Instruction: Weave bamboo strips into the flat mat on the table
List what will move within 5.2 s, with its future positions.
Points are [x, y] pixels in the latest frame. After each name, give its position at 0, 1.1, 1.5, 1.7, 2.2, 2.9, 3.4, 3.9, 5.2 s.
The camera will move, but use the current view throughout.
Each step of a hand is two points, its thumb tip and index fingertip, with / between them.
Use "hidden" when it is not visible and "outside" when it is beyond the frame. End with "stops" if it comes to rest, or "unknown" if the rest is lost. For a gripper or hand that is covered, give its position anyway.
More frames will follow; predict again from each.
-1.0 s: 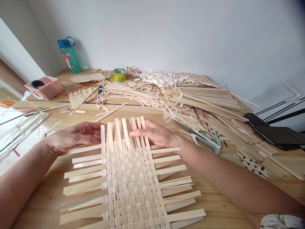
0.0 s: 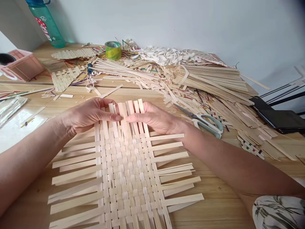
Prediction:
woven bamboo mat: [129, 176] [127, 177] [128, 174] [129, 174] [128, 175] [124, 161] [126, 160] stops
left hand: [124, 119]/[119, 115] [124, 121]/[121, 117] [123, 121]/[122, 117] [123, 121]/[122, 117] [123, 122]/[122, 117] [117, 117]/[114, 113] [114, 116]/[111, 115] [114, 116]/[109, 116] [114, 117]/[110, 118]
right hand: [124, 120]/[121, 118] [126, 124]/[125, 120] [132, 133]/[126, 127] [131, 134]/[121, 123] [131, 133]/[125, 124] [139, 111]/[142, 108] [128, 133]/[131, 131] stops

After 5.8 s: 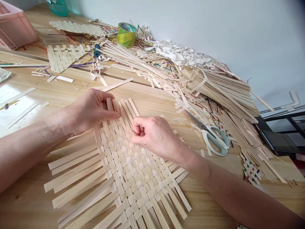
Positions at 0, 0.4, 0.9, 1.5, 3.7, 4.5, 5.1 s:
woven bamboo mat: [133, 167] [134, 167] [133, 173] [123, 181] [135, 181] [134, 176] [135, 178]
left hand: [121, 116]/[115, 115] [121, 116]/[115, 115] [127, 118]/[119, 116] [127, 116]/[124, 111] [96, 119]/[92, 127] [100, 118]/[99, 124] [101, 117]/[104, 120]
right hand: [135, 136]/[139, 137] [136, 136]/[140, 137] [143, 120]/[143, 116] [138, 127]/[130, 123] [145, 119]/[141, 114] [147, 112]/[148, 116] [151, 111]/[150, 111]

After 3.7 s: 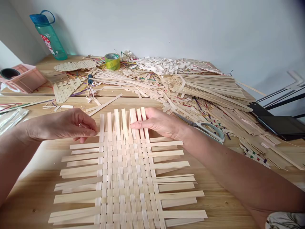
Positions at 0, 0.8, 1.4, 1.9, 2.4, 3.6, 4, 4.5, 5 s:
woven bamboo mat: [129, 184] [127, 180] [128, 181] [124, 177] [126, 179] [125, 179] [123, 182] [123, 180] [127, 182]
single bamboo strip: [89, 135] [90, 134] [91, 134] [89, 133] [91, 133] [94, 130] [101, 131] [106, 129] [115, 131]
left hand: [93, 135]/[91, 142] [95, 134]/[96, 138] [96, 133]/[100, 135] [85, 135]/[96, 133] [94, 134]/[92, 138] [88, 130]/[92, 132] [96, 133]/[98, 134] [92, 131]/[88, 139] [94, 130]/[94, 131]
right hand: [129, 128]/[127, 125] [131, 123]/[134, 126] [134, 121]/[134, 121] [130, 122]/[134, 124] [129, 119]/[142, 123] [137, 110]/[138, 118] [135, 113]/[136, 120] [136, 113]/[135, 120] [138, 118]/[141, 126]

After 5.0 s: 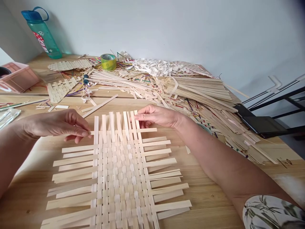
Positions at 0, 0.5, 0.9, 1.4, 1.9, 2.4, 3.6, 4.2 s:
woven bamboo mat: [122, 180] [121, 167] [108, 166] stops
single bamboo strip: [111, 132] [117, 126] [115, 128] [111, 130] [110, 128] [110, 127] [111, 130] [111, 130]
left hand: [89, 130]/[89, 131] [91, 128]/[86, 136] [89, 117]/[89, 117] [112, 133]/[115, 136] [111, 133]/[117, 136] [113, 132]/[116, 137] [112, 133]/[117, 133] [113, 133]/[116, 136]
right hand: [133, 119]/[136, 127] [135, 114]/[136, 119] [132, 118]/[137, 126] [126, 135]/[118, 139] [132, 135]/[123, 142] [130, 137]/[126, 142] [127, 126]/[124, 125] [121, 125]/[125, 126]

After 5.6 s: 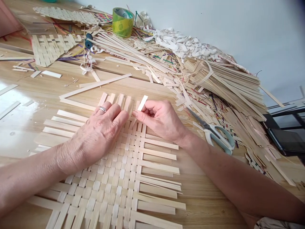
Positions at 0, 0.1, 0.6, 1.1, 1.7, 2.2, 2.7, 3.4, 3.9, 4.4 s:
left hand: [116, 124]/[126, 127] [116, 123]/[124, 126] [117, 123]/[121, 126] [116, 123]/[122, 125] [115, 122]/[120, 125] [112, 120]/[119, 120] [113, 121]/[115, 117] [114, 124]/[117, 123] [115, 122]/[117, 118] [117, 121]/[119, 121]
right hand: [133, 113]/[145, 121] [131, 115]/[143, 124] [132, 123]/[142, 126] [134, 122]/[146, 129] [135, 117]/[146, 127] [148, 126]/[151, 125] [130, 149]/[142, 123] [130, 147]/[140, 131] [158, 124]/[173, 136] [156, 125]/[156, 130]

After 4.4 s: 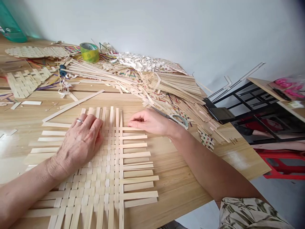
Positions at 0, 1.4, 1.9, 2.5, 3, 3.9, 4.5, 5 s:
woven bamboo mat: [94, 167] [94, 167] [94, 167] [94, 167] [94, 167] [105, 161] [111, 164] [111, 164]
single bamboo strip: [93, 127] [93, 127] [96, 131] [98, 131] [98, 132] [104, 131] [107, 132] [104, 132]
left hand: [98, 130]/[101, 129] [98, 134]/[101, 132] [98, 133]/[100, 132] [99, 133]/[103, 132] [100, 133]/[104, 135] [84, 128]/[90, 127] [89, 135]/[94, 133] [89, 135]/[95, 135]
right hand: [129, 125]/[131, 130] [115, 146]/[120, 132] [109, 149]/[116, 131] [109, 150]/[115, 134] [107, 151]/[116, 137] [117, 142]/[121, 130] [105, 146]/[109, 131] [103, 146]/[109, 133]

